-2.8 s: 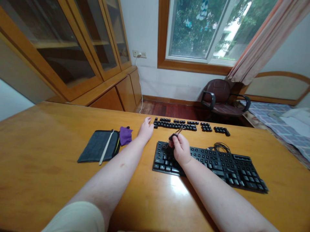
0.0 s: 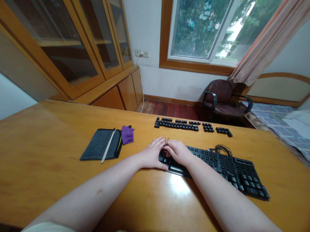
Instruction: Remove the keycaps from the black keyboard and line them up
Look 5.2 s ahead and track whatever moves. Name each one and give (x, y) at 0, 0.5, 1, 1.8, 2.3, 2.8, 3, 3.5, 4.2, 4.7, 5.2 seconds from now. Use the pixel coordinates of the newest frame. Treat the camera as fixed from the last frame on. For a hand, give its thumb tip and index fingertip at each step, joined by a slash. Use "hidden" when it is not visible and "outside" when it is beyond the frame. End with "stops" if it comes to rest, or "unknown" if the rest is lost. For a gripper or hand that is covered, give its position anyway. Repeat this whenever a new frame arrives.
wire keycap puller: (166, 146) (166, 146) (167, 145) (176, 136) stops
left hand: (168, 172)/(169, 141) (167, 172)/(168, 142) (167, 172)/(168, 142) (167, 171)/(168, 141) (166, 148)/(168, 144) (166, 148)/(168, 144) (166, 149)/(169, 144) (166, 149)/(169, 144) (166, 149)/(168, 143) (167, 153)/(168, 147) (168, 153)/(169, 150)
right hand: (164, 147)/(166, 153) (164, 147)/(166, 153) (164, 148)/(166, 153) (175, 136)/(173, 142) (173, 137)/(171, 141) (172, 136)/(171, 142) (172, 136)/(171, 143) (172, 136)/(171, 142) (171, 137)/(172, 143) (173, 133)/(172, 139) (172, 133)/(173, 140)

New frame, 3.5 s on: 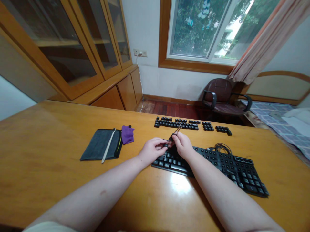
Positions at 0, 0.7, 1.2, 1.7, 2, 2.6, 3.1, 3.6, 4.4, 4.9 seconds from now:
wire keycap puller: (173, 136) (173, 136) (174, 135) (173, 135) (174, 135) (176, 133) (188, 126) (194, 123) (226, 115) (225, 115)
left hand: (166, 148)/(169, 144) (167, 148)/(168, 142) (168, 152)/(168, 146) (168, 152)/(169, 149) (167, 149)/(167, 141) (166, 151)/(165, 154) (165, 154)/(171, 154) (184, 187)/(191, 190) outside (207, 198)/(206, 198)
right hand: (172, 135)/(171, 141) (171, 136)/(172, 142) (173, 132)/(172, 138) (172, 132)/(173, 139) (173, 131)/(173, 137) (176, 130)/(175, 137) (190, 123)/(186, 129) (199, 120)/(193, 126) (237, 112)/(224, 116) (234, 112)/(222, 117)

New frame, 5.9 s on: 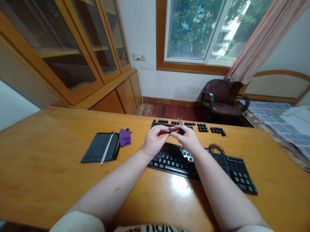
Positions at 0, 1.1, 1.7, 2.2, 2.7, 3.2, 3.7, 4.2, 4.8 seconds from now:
wire keycap puller: (182, 130) (188, 128) (185, 130) (185, 130) (178, 134) (165, 144) (162, 148) (161, 148) (172, 141)
black keycap: (170, 131) (158, 126) (156, 129) (156, 129) (155, 127) (153, 128) stops
left hand: (169, 134)/(169, 132) (159, 128)/(160, 126) (158, 131)/(159, 129) (158, 130)/(158, 129) (160, 127)/(160, 124) (156, 180)/(164, 145) (158, 177)/(163, 147) (161, 171)/(163, 146) (162, 171)/(165, 146)
right hand: (171, 133)/(170, 129) (179, 126)/(179, 129) (178, 128)/(178, 131) (178, 128)/(177, 131) (179, 129)/(173, 134) (161, 148)/(162, 149) (156, 153)/(157, 154) (157, 154)/(156, 155) (167, 142)/(168, 146)

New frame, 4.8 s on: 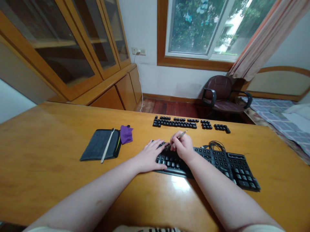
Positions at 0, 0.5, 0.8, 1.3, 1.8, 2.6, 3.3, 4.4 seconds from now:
wire keycap puller: (176, 139) (174, 137) (172, 138) (170, 139) (171, 141) (178, 134) stops
black keycap: (166, 147) (166, 146) (164, 147) (160, 144) (159, 143) (154, 128) (164, 130) (163, 128)
left hand: (166, 169)/(167, 144) (164, 152)/(165, 142) (163, 150)/(165, 145) (161, 146)/(162, 143) (159, 141)/(158, 140) (154, 127)/(154, 124) (165, 131)/(166, 129) (164, 129)/(164, 128)
right hand: (171, 139)/(171, 144) (169, 136)/(170, 139) (168, 137)/(168, 141) (165, 140)/(164, 144) (164, 143)/(162, 145) (175, 133)/(172, 137) stops

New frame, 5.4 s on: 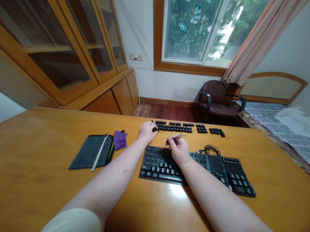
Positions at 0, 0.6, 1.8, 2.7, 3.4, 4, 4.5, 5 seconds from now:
wire keycap puller: (172, 140) (171, 142) (166, 155) (172, 147) (171, 147) (172, 149) (172, 153) (171, 154)
black keycap: hidden hidden hidden (161, 155) (161, 153) (160, 153) (159, 152) (155, 147)
left hand: (157, 132)/(157, 129) (164, 162)/(164, 140) (168, 178)/(164, 149) (163, 159)/(165, 151) (160, 156)/(161, 151) (160, 156)/(160, 151) (159, 152)/(158, 151) (156, 146)/(156, 145)
right hand: (168, 138)/(167, 143) (166, 143)/(168, 145) (162, 158)/(163, 163) (169, 145)/(169, 149) (166, 147)/(164, 151) (166, 149)/(163, 154) (165, 155)/(161, 155) (164, 156)/(161, 157)

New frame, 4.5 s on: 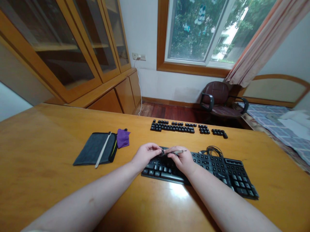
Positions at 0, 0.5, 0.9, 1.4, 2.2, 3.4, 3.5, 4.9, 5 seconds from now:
wire keycap puller: (174, 152) (173, 153) (177, 148) (181, 147) (181, 147) (173, 146) (172, 147) (166, 157) (167, 157)
black keycap: (161, 151) (158, 146) (156, 146) (162, 125) (163, 132) stops
left hand: (162, 151)/(161, 150) (159, 146)/(159, 144) (160, 148)/(157, 144) (164, 126)/(165, 123) (164, 132)/(166, 132) (167, 154)/(170, 139) (170, 166)/(170, 143) (171, 177)/(169, 149) unknown
right hand: (168, 154)/(164, 154) (167, 155)/(164, 156) (172, 148)/(168, 151) (176, 146)/(172, 150) (175, 147)/(172, 151) (168, 148)/(169, 153) (167, 149)/(169, 154) (163, 161)/(164, 165) (165, 157)/(166, 163)

